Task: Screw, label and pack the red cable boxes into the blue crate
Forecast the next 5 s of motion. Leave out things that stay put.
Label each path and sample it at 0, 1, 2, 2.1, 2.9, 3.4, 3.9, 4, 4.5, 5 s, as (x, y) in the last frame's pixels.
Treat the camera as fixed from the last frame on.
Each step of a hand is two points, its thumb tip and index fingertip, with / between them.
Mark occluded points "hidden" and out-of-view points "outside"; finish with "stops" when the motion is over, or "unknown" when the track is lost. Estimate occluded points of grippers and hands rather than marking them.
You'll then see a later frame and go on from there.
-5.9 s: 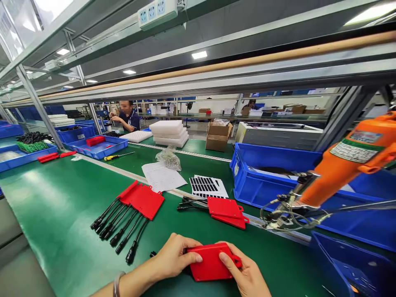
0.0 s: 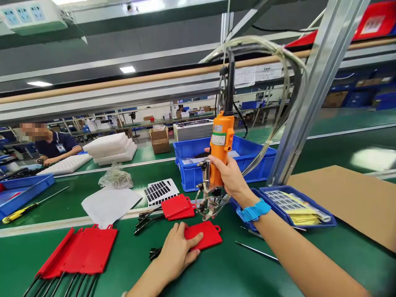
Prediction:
orange electric screwdriver: (220, 148) (209, 160) (229, 166) (228, 167) (205, 148) (192, 162) (230, 129) (235, 134) (220, 174) (239, 173)
red cable box: (202, 236) (202, 236) (199, 237) (199, 237) (209, 236) (207, 236) (208, 236) (198, 231) (194, 236) (200, 230)
left hand: (198, 250)/(203, 233) (197, 250)/(203, 233) (202, 253)/(202, 234) (202, 254)/(201, 235) (199, 248)/(203, 232) (200, 247)/(204, 231) (201, 251)/(202, 232) (204, 252)/(198, 236) stops
right hand: (210, 154)/(207, 149) (208, 163)/(201, 171) (227, 169)/(214, 173) (227, 171)/(215, 176) (204, 153)/(194, 157) (190, 165)/(185, 171) (221, 145)/(207, 148) (234, 144)/(212, 146) (217, 181)/(205, 180) (237, 183)/(219, 183)

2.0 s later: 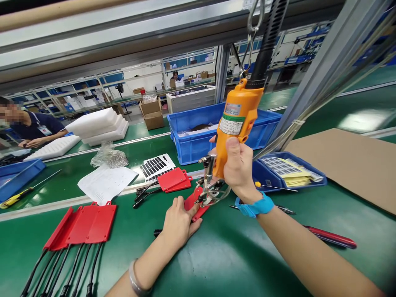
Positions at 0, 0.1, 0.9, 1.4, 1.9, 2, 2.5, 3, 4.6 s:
orange electric screwdriver: (233, 132) (232, 133) (203, 110) (187, 132) (248, 64) (255, 74) (222, 142) (247, 138) (273, 111)
red cable box: (196, 205) (196, 205) (204, 206) (201, 206) (202, 206) (193, 202) (189, 206) (197, 201) (168, 177)
red cable box: (102, 223) (102, 223) (102, 223) (102, 223) (102, 223) (102, 223) (102, 223) (102, 223) (136, 212)
left hand: (198, 218)/(198, 202) (199, 218)/(198, 203) (196, 214)/(200, 200) (197, 213)/(201, 200) (198, 216)/(198, 201) (200, 217)/(194, 204) (200, 217)/(191, 202) (198, 218)/(193, 202) (134, 231)/(134, 211)
right hand: (231, 136)/(214, 143) (230, 138)/(214, 146) (202, 116)/(189, 125) (185, 136)/(180, 144) (231, 95)/(207, 108) (252, 90)/(214, 105) (218, 151)/(203, 151) (244, 151)/(219, 153) (259, 135)/(239, 127)

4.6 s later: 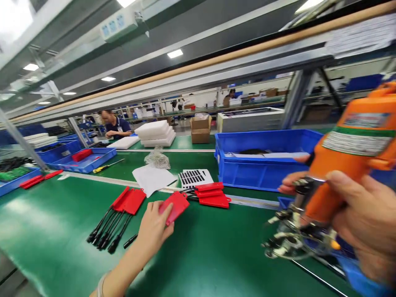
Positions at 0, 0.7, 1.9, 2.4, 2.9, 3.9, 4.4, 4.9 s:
orange electric screwdriver: (350, 153) (291, 165) (278, 152) (264, 156) (304, 116) (226, 160) (327, 118) (278, 172)
red cable box: (173, 207) (235, 229) (238, 232) (238, 229) (244, 231) (231, 230) (231, 226) (225, 221)
left hand: (169, 221)/(172, 206) (220, 244)/(227, 229) (226, 245)/(236, 233) (226, 244)/(236, 232) (237, 253)/(238, 231) (233, 247)/(237, 235) (228, 243)/(227, 226) (230, 245)/(226, 227)
right hand: (323, 172)/(304, 161) (288, 171)/(264, 165) (277, 158)/(258, 154) (263, 164)/(249, 165) (296, 137)/(268, 136) (224, 167)/(218, 169) (318, 137)/(279, 138) (270, 184)/(251, 177)

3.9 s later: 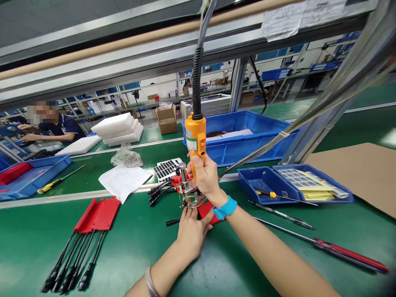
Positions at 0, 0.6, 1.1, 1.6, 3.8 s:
orange electric screwdriver: (196, 147) (281, 90) (241, 151) (258, 150) (275, 127)
red cable box: (209, 213) (209, 210) (203, 206) (208, 204) (187, 178)
left hand: (211, 223)/(213, 211) (207, 221)/(204, 206) (208, 222)/(203, 207) (210, 222)/(203, 207) (111, 221)/(102, 211)
right hand: (195, 155)/(190, 157) (277, 111)/(241, 117) (237, 164)/(219, 159) (256, 161)/(232, 158) (275, 138)/(253, 139)

